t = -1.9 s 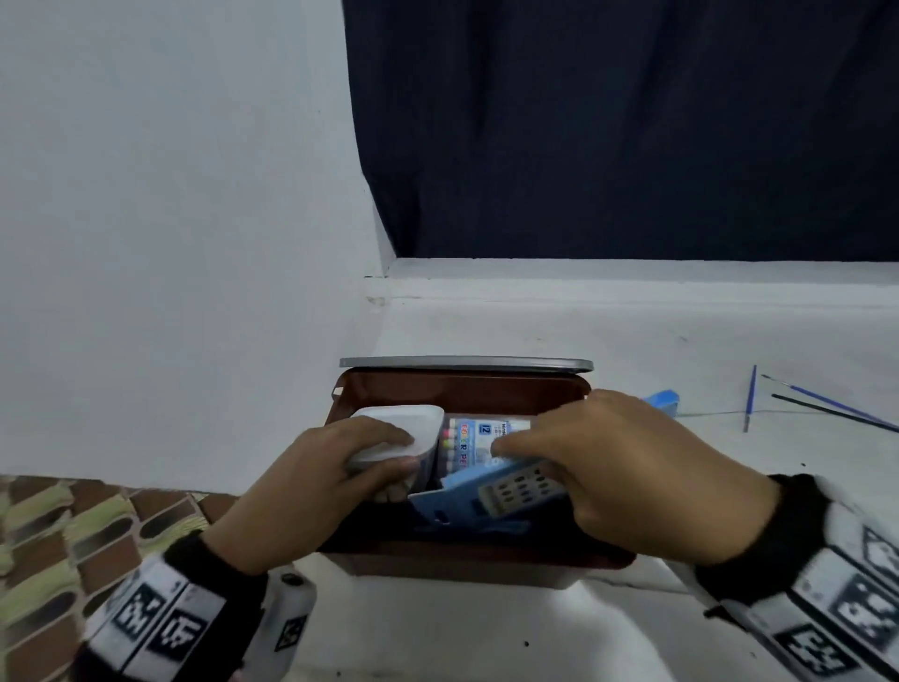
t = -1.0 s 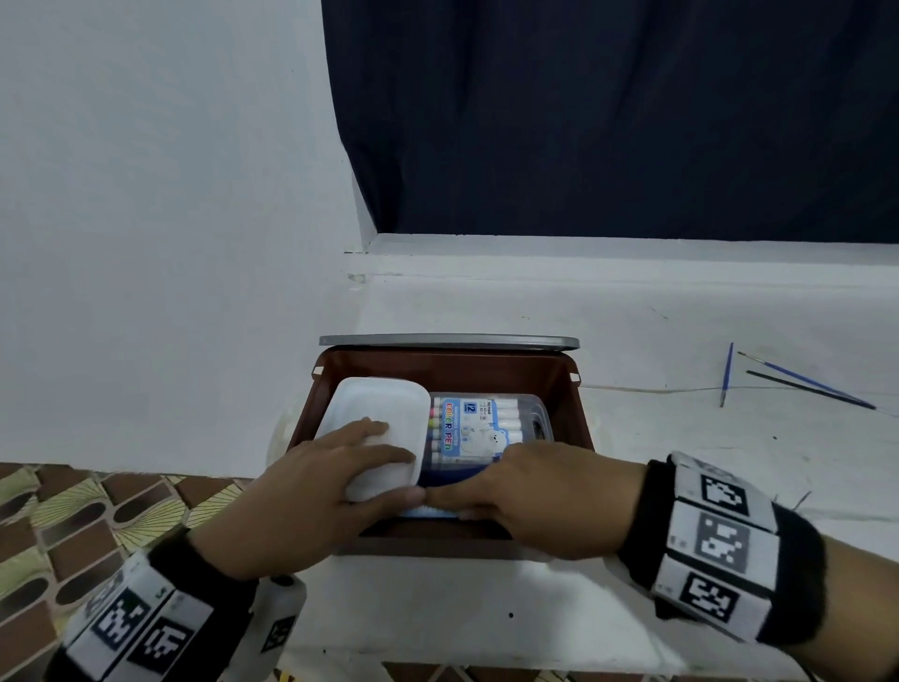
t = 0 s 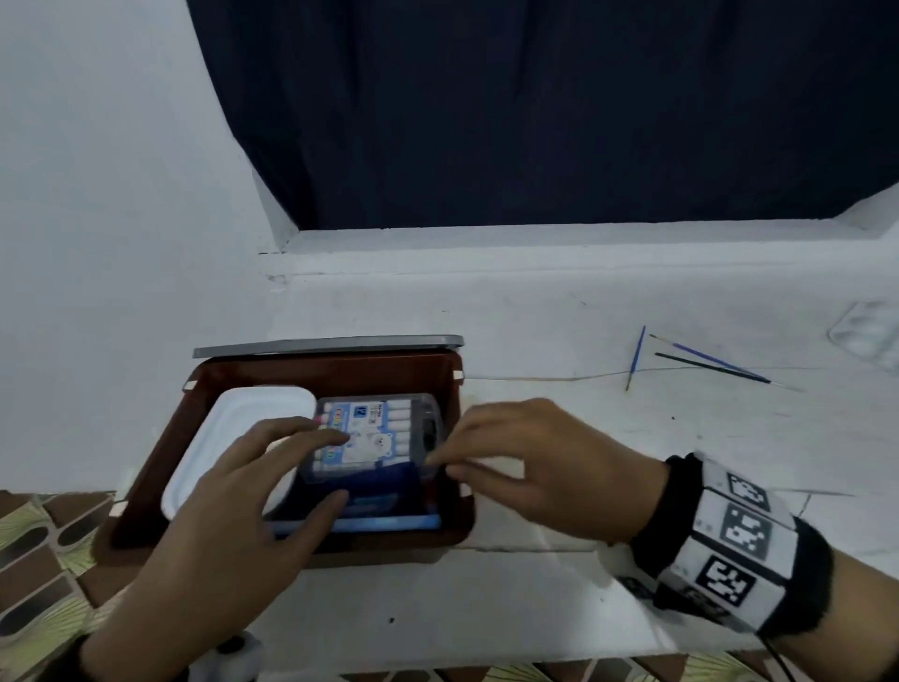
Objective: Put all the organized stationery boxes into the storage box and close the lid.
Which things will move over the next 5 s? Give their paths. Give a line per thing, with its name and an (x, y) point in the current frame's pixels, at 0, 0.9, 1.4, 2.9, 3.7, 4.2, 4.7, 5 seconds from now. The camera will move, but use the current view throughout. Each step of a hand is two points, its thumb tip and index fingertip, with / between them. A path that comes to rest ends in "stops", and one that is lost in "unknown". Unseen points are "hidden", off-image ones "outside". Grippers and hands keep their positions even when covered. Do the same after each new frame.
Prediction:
bunch of blue and black paintbrushes: (688, 361) (708, 350) (696, 353) (814, 387) outside outside (772, 309) (369, 338)
left hand: (349, 501)/(344, 442) (613, 354)/(652, 354) (647, 367)/(647, 365) (766, 391)/(769, 395) (788, 270)/(821, 288) (781, 303)/(822, 295) (475, 377)/(511, 382) (172, 432)/(196, 415)
right hand: (452, 463)/(430, 454) (770, 361)/(739, 361) (730, 356)/(719, 358) (768, 383)/(773, 401) outside/(883, 223) (859, 276)/(849, 281) (632, 330)/(618, 345) (367, 365)/(403, 384)

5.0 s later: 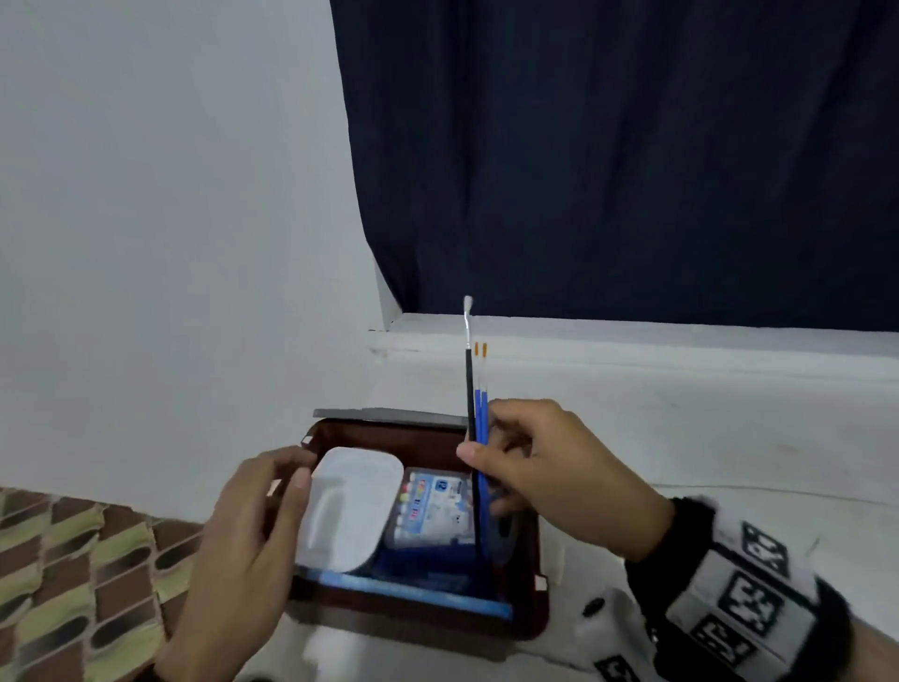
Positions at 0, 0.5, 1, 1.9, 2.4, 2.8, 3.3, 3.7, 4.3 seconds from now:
bunch of blue and black paintbrushes: (478, 429) (377, 499) (353, 504) stops
white paint palette: outside outside outside outside outside outside (886, 516) (768, 468) (372, 480)
left hand: (306, 478)/(319, 467) (295, 483)/(298, 452) (306, 486)/(311, 455) (805, 539)/(784, 523) (805, 578)/(740, 557) (787, 581)/(743, 561) (836, 593)/(770, 559) (693, 520)/(687, 516) (331, 390)/(346, 380)
right hand: (461, 445)/(490, 467) (350, 509)/(375, 503) (326, 495)/(360, 498) outside outside outside outside (894, 535)/(847, 470) (446, 512)/(372, 466)

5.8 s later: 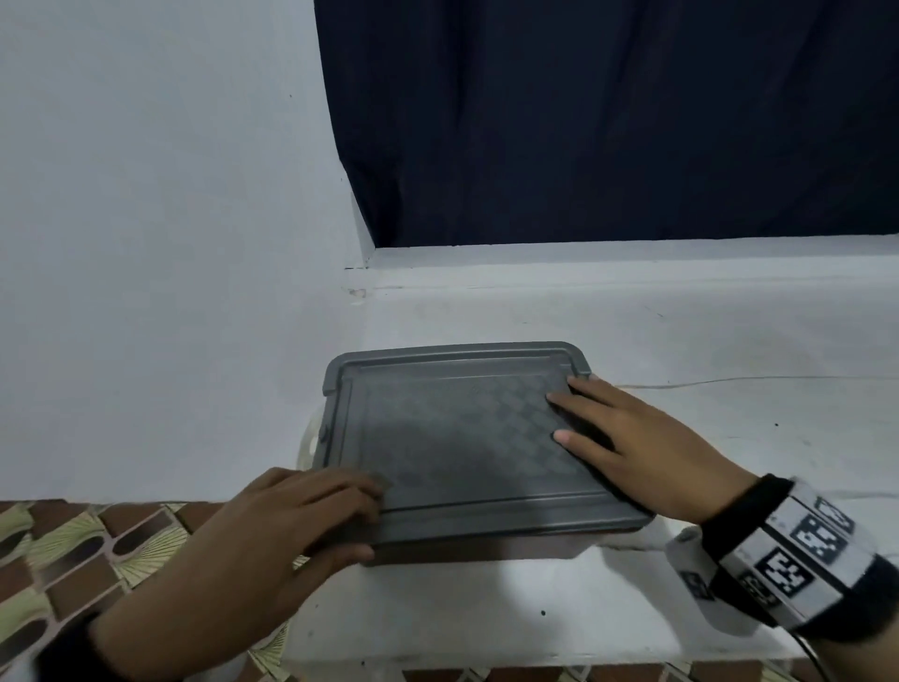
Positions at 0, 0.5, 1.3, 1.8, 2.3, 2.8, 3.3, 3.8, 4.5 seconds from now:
grey storage box lid: (471, 439) (464, 443) (470, 441) (471, 442) (469, 446) (466, 431) (474, 366) (475, 315) (474, 290)
brown storage box: (471, 492) (471, 492) (471, 492) (471, 492) (471, 492) (461, 452) (476, 378) (475, 313) (474, 271)
left hand: (374, 556)/(379, 539) (339, 429)/(347, 395) (316, 449)/(336, 424) (328, 444)/(327, 394) (368, 445)/(366, 392) (373, 410)/(356, 365) (405, 324)/(388, 320) (413, 273)/(400, 262) (422, 244)/(407, 228)
right hand: (559, 431)/(548, 389) (566, 417)/(553, 411) (593, 419)/(594, 430) (599, 411)/(601, 401) (570, 423)/(585, 395) (551, 404)/(575, 365) (546, 345)/(569, 316) (531, 286)/(553, 268) (523, 253)/(537, 242)

